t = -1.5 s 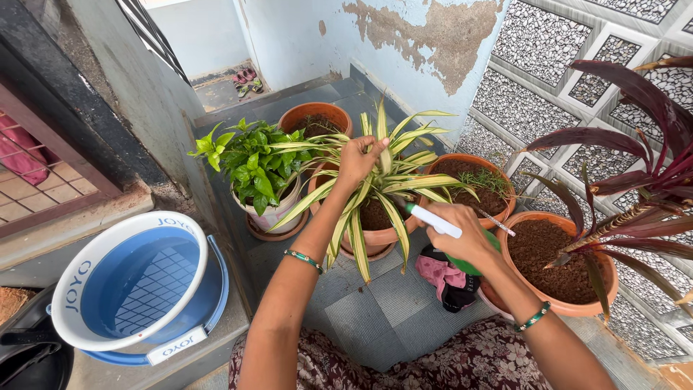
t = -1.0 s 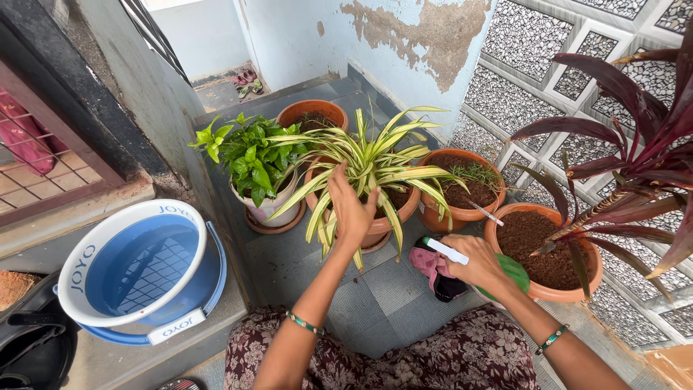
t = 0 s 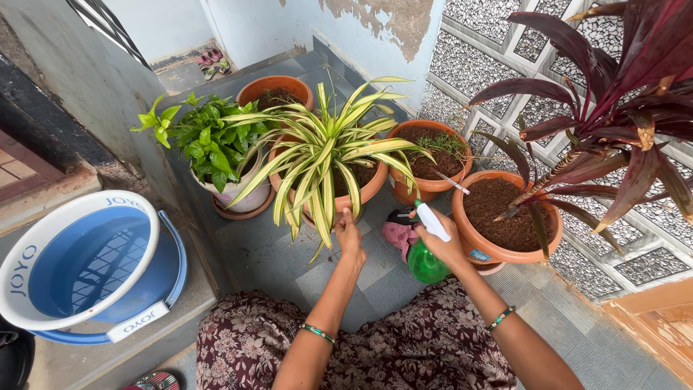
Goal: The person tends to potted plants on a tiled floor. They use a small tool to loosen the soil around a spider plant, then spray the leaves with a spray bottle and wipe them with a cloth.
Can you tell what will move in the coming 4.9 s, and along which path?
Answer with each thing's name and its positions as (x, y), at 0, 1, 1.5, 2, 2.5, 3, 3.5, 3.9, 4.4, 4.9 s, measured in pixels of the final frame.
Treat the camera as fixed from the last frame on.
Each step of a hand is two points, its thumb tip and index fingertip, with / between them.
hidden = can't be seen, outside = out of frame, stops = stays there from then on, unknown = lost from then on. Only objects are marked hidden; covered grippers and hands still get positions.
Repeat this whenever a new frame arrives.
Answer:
green spray bottle: (430, 249) (356, 261) stops
pink and black cloth: (402, 233) (402, 233) (412, 233) (367, 198) (375, 210) (351, 206) (381, 209) (379, 211) (360, 219) (373, 226)
left hand: (346, 210)/(353, 216) (334, 215)/(344, 223) (381, 207)/(381, 190) (346, 212)/(343, 194) (347, 214)/(341, 202) (343, 211)/(339, 195) (356, 216)/(346, 197) (361, 217)/(347, 227) (314, 200)/(310, 205) (286, 192)/(290, 197)
right hand: (422, 229)/(415, 216) (348, 266)/(360, 235) (401, 245)/(400, 230) (371, 211)/(373, 195) (390, 176)/(386, 169) (362, 217)/(364, 203) (393, 161)/(392, 158) (393, 160)/(397, 159) (390, 179)/(403, 173) (408, 165)/(399, 159)

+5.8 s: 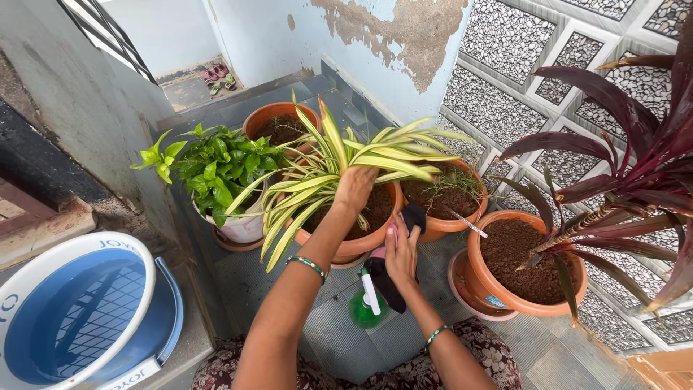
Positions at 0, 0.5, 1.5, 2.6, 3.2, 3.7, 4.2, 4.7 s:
pink and black cloth: (392, 255) (384, 244) (395, 235) (393, 260) (377, 267) (395, 273) (388, 247) (397, 248)
left hand: (365, 188)/(374, 171) (350, 183)/(354, 158) (351, 190)/(358, 170) (354, 207)/(362, 185) (337, 235)/(342, 203) (374, 251)/(381, 232) (355, 177)/(367, 153) (353, 177)/(356, 151)
right hand: (392, 229)/(396, 212) (372, 257)/(366, 239) (403, 223)/(410, 219) (404, 225)/(406, 213) (397, 217)/(399, 214) (415, 230)/(420, 218) (385, 240)/(393, 223) (404, 199)/(401, 187)

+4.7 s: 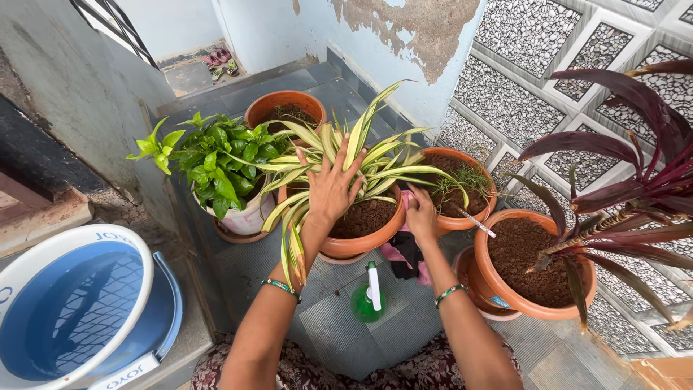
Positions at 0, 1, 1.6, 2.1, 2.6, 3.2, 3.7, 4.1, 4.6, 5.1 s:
pink and black cloth: (404, 247) (401, 251) (383, 274) (422, 238) (394, 249) (399, 249) (398, 257) (405, 256) (390, 261) (407, 255)
left hand: (361, 175)/(365, 147) (373, 218)/(372, 202) (320, 222)/(336, 198) (400, 242)/(401, 219) (366, 184)/(383, 156) (377, 174)/(379, 151) (373, 177)/(369, 160) (392, 212)/(389, 182) (354, 235)/(355, 203) (384, 242)/(398, 226)
right hand: (413, 197)/(410, 184) (411, 187)/(414, 179) (396, 234)/(395, 225) (402, 186)/(403, 171) (398, 232)/(402, 216) (406, 194)/(408, 182) (406, 201)/(408, 195) (402, 185)/(401, 177) (404, 220)/(413, 213) (403, 207)/(413, 182)

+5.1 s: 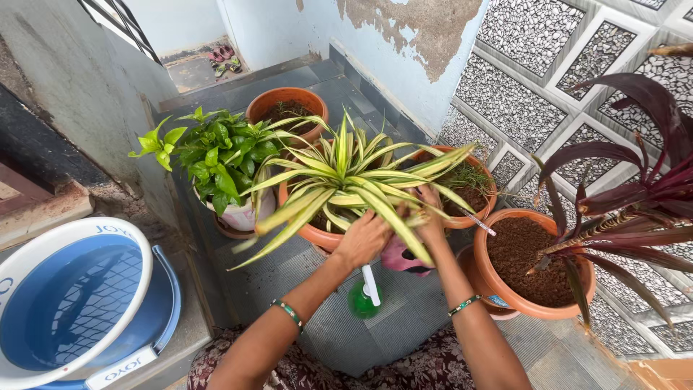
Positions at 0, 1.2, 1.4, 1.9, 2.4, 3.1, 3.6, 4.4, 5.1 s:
pink and black cloth: (405, 252) (405, 250) (404, 248) (394, 259) (397, 255) (389, 257) (418, 258) (404, 242) (403, 250)
left hand: (383, 240)/(397, 223) (359, 190)/(360, 166) (358, 191)/(360, 167) (360, 192)/(364, 169) (377, 230)/(378, 213) (318, 216)/(327, 193) (408, 255)/(402, 216) (363, 201)/(369, 157) (321, 190)/(361, 163)
right hand: (402, 205)/(412, 180) (395, 244)/(395, 225) (399, 241)/(396, 218) (374, 262)/(370, 239) (404, 190)/(404, 180) (387, 241)/(396, 230) (439, 229)/(442, 219) (415, 185)/(408, 168) (419, 191)/(412, 175)

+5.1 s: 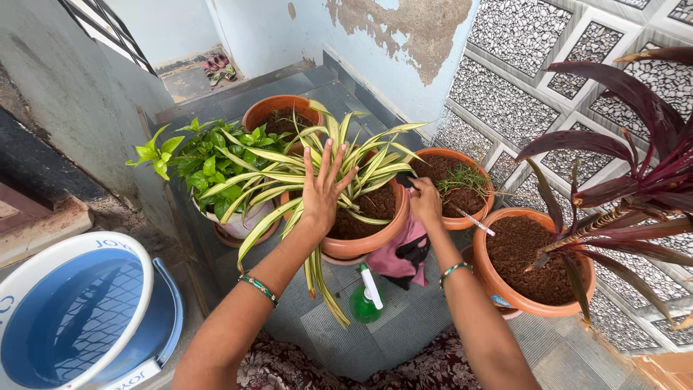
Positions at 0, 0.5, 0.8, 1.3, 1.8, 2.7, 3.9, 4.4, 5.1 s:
pink and black cloth: (403, 251) (373, 251) (337, 253) (343, 249) (316, 259) (406, 288) (383, 267) stops
spider plant in terracotta pot: (345, 207) (345, 207) (345, 207) (345, 207) (345, 207) (343, 204) (342, 158) (372, 122) (362, 116)
left hand: (318, 195)/(357, 166) (319, 201)/(362, 174) (295, 198)/(337, 169) (292, 202)/(325, 161) (293, 204)/(323, 166) (355, 267)/(363, 245) (348, 195)/(329, 200) (360, 153)/(342, 151) (376, 174)/(368, 192)
right hand: (416, 192)/(408, 176) (373, 256)/(361, 238) (320, 250)/(306, 232) (367, 261)/(347, 238) (325, 244)/(314, 230) (418, 268)/(417, 253) (373, 188)/(372, 187) (385, 156)/(386, 156) (373, 220)/(372, 213)

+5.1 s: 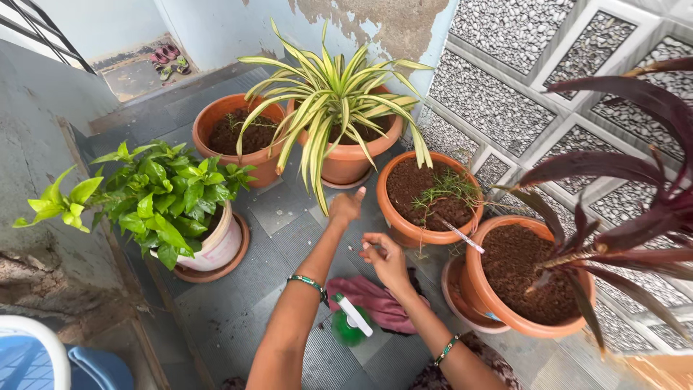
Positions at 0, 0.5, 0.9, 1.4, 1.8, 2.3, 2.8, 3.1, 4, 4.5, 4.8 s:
green spray bottle: (351, 323) (353, 328) (336, 357) (331, 347) (450, 280) (415, 231) (418, 245) stops
pink and black cloth: (374, 303) (374, 303) (374, 303) (374, 303) (374, 303) (374, 303) (374, 303) (396, 317) (426, 271) (389, 288) (369, 284)
terracotta pot with small wispy plant: (430, 196) (436, 198) (426, 206) (389, 219) (346, 224) (307, 237) (310, 233) (305, 244) stops
left hand: (366, 187)/(358, 205) (403, 205)/(398, 212) (393, 211)/(388, 218) (347, 207)/(339, 223) (299, 211)/(291, 225) (267, 252)/(273, 270) (268, 249)/(256, 264) (316, 256)/(311, 245) (367, 248)/(385, 211) (314, 174)/(311, 178) (305, 181)/(300, 182)
right hand: (365, 245)/(365, 236) (344, 313)/(340, 287) (338, 370)/(325, 333) (340, 367)/(335, 320) (431, 290)/(473, 265) (404, 229)/(434, 219) (350, 326)/(352, 302) (373, 305)/(369, 290) (452, 252)/(453, 247) (395, 256)/(393, 245) (367, 238)/(368, 229)

